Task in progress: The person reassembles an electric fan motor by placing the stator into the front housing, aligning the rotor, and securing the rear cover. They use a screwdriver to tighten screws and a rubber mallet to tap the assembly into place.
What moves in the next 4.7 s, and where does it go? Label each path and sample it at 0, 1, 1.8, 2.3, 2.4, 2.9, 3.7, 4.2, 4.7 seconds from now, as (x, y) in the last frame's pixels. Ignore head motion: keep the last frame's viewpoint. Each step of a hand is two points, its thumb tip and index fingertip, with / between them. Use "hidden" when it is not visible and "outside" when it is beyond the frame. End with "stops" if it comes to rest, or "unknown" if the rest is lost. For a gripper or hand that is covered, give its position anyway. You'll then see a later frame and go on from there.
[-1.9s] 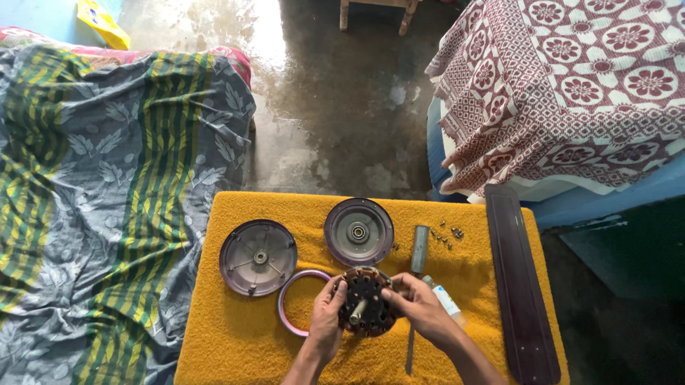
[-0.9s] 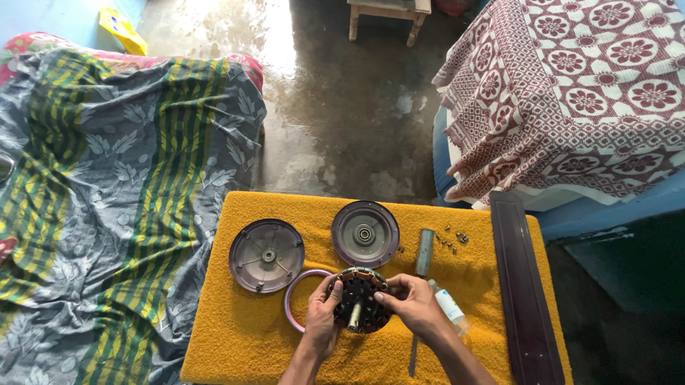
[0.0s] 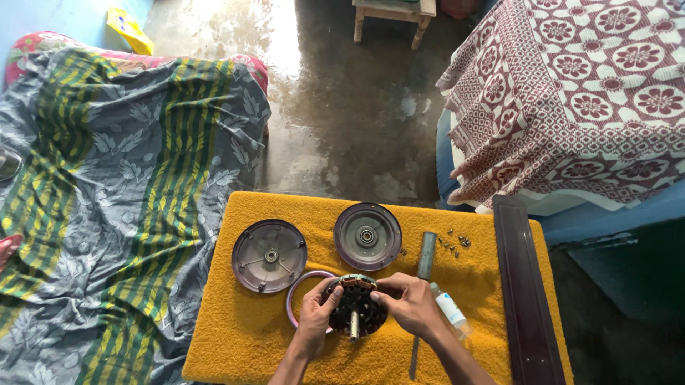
fan motor stator with copper coils and shaft: (356, 305) (331, 279) (333, 279) (333, 280) (333, 278) (332, 284) (331, 289) (328, 280) (327, 282)
left hand: (342, 288)/(350, 284) (330, 267)/(335, 257) (335, 267)/(337, 257) (334, 270)/(336, 260) (333, 269)/(335, 259) (339, 274)/(341, 263) (337, 282)/(340, 270) (320, 269)/(331, 255) (331, 266)/(330, 252)
right hand: (375, 296)/(376, 285) (354, 288)/(352, 288) (356, 281)/(351, 278) (356, 281)/(357, 280) (357, 279)/(356, 278) (358, 277)/(353, 274) (354, 286)/(355, 281) (355, 276)/(347, 274) (351, 281)/(351, 277)

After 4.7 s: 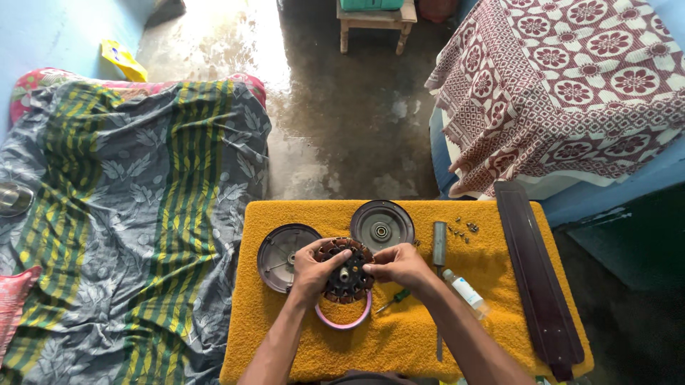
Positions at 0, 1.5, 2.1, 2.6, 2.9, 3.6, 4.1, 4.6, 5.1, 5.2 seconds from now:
left hand: (348, 253)/(345, 242) (354, 265)/(351, 248) (325, 249)/(337, 239) (332, 243)/(335, 242) (333, 243)/(337, 243) (327, 247)/(332, 245) (328, 244)/(330, 244) (338, 245)/(340, 243) (342, 247)/(343, 246) (336, 243)/(338, 243)

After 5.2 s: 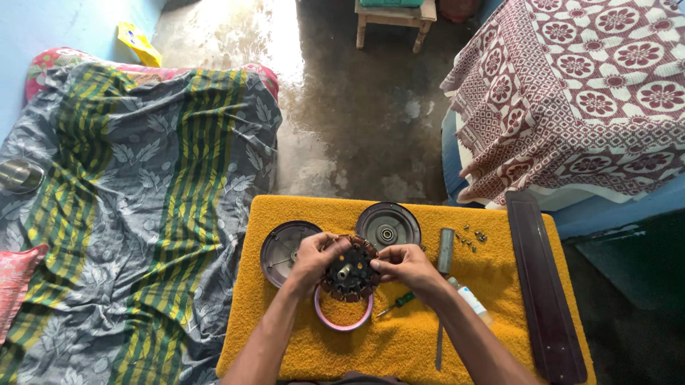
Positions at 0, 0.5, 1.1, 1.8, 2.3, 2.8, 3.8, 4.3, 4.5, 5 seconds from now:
fan motor stator with copper coils and shaft: (349, 268) (345, 262) (347, 264) (347, 270) (344, 276) (344, 269) (348, 273) (347, 285) (340, 289) (332, 279)
green-handled screwdriver: (398, 304) (398, 304) (398, 304) (398, 304) (398, 304) (398, 304) (398, 304) (398, 304) (402, 288) (387, 251)
left hand: (346, 243)/(347, 242) (334, 234)/(339, 238) (336, 235)/(340, 240) (348, 243)/(347, 246) (348, 249)/(347, 251) (338, 242)/(343, 243) (330, 249)/(341, 246) (328, 269)/(335, 263) (324, 270)/(323, 263) (331, 269)/(315, 255)
right hand: (374, 264)/(370, 264) (369, 260)/(364, 259) (366, 265)/(366, 263) (367, 268)/(363, 265) (365, 266)/(362, 269) (368, 264)/(366, 266) (375, 264)/(366, 257) (407, 310)/(399, 295) (398, 303)/(401, 294) (363, 258)/(374, 260)

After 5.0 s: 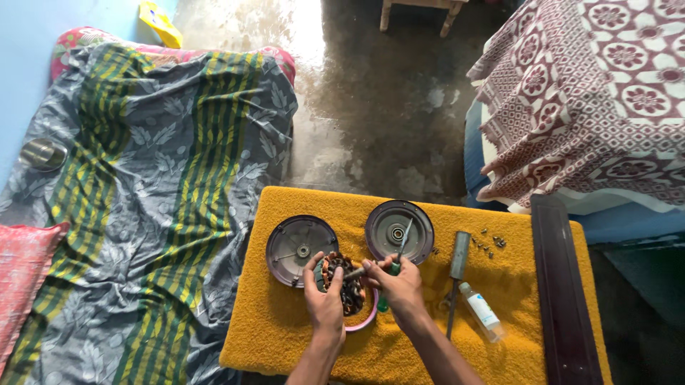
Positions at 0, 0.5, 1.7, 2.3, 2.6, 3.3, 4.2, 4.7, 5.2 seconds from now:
fan motor stator with copper coils and shaft: (338, 282) (329, 275) (321, 271) (322, 267) (325, 265) (345, 279) (338, 275) (335, 265) (342, 265)
green-handled screwdriver: (395, 265) (382, 267) (363, 287) (370, 270) (378, 262) (382, 261) (367, 283) (385, 260) (381, 258)
left hand: (338, 272)/(323, 256) (297, 244)/(335, 245) (317, 248)/(303, 243) (325, 244)/(301, 238) (333, 242)/(314, 234) (357, 270)/(354, 247) (351, 257)/(355, 240) (350, 248)/(352, 238) (359, 253)/(354, 234)
right hand: (372, 263)/(383, 266) (377, 259)/(390, 261) (366, 290)/(364, 268) (375, 280)/(369, 258) (392, 263)/(375, 253) (395, 270)/(383, 277) (385, 287)/(373, 287) (386, 265)/(382, 264) (390, 266)/(391, 270)

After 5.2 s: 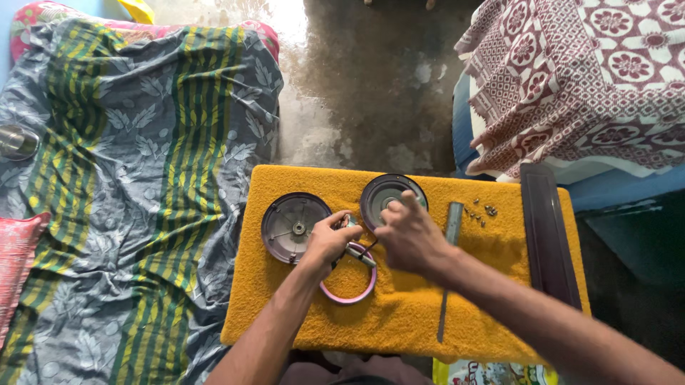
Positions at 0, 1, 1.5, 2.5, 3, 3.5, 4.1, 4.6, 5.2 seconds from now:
fan motor stator with copper coils and shaft: (342, 243) (347, 258) (348, 257) (336, 257) (336, 255) (329, 266) (330, 256) (330, 252) (322, 256)
green-handled screwdriver: (389, 228) (387, 233) (391, 235) (406, 251) (395, 244) (410, 255) (405, 258) (398, 254) (386, 257)
left hand: (359, 230)/(353, 213) (362, 244)/(356, 231) (367, 253)/(369, 229) (339, 245)/(329, 225) (343, 239)/(333, 225) (330, 238)/(329, 249) (333, 239)/(328, 236) (336, 235)/(318, 220) (324, 240)/(304, 228)
right hand: (390, 241)/(392, 246) (373, 256)/(392, 259) (380, 259)/(386, 250) (378, 252)/(380, 249) (374, 233)/(370, 236) (383, 250)/(392, 257) (380, 250)/(388, 255) (374, 248)/(381, 255) (362, 247)/(368, 252)

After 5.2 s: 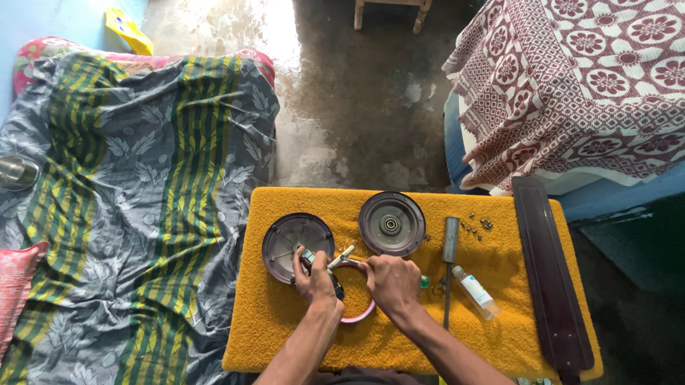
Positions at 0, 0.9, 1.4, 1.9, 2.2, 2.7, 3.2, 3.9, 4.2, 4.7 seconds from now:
green-handled screwdriver: (385, 271) (387, 265) (385, 273) (372, 273) (368, 281) (381, 256) (371, 266) (378, 257) (375, 253) (386, 280)
left hand: (323, 256)/(303, 245) (330, 251)/(306, 239) (321, 253)/(308, 251) (318, 258)/(299, 255) (319, 255)/(311, 253) (317, 257)/(308, 253) (329, 263)/(313, 252) (337, 263)/(318, 250) (336, 263)/(321, 249) (327, 252)/(309, 246)
right hand: (361, 262)/(368, 267) (370, 259)/(373, 266) (365, 264)/(367, 263) (358, 266)/(359, 262) (357, 268)/(350, 273) (361, 263)/(363, 247) (351, 263)/(353, 260) (353, 263)/(354, 256) (356, 261)/(357, 261) (379, 275)/(373, 266)

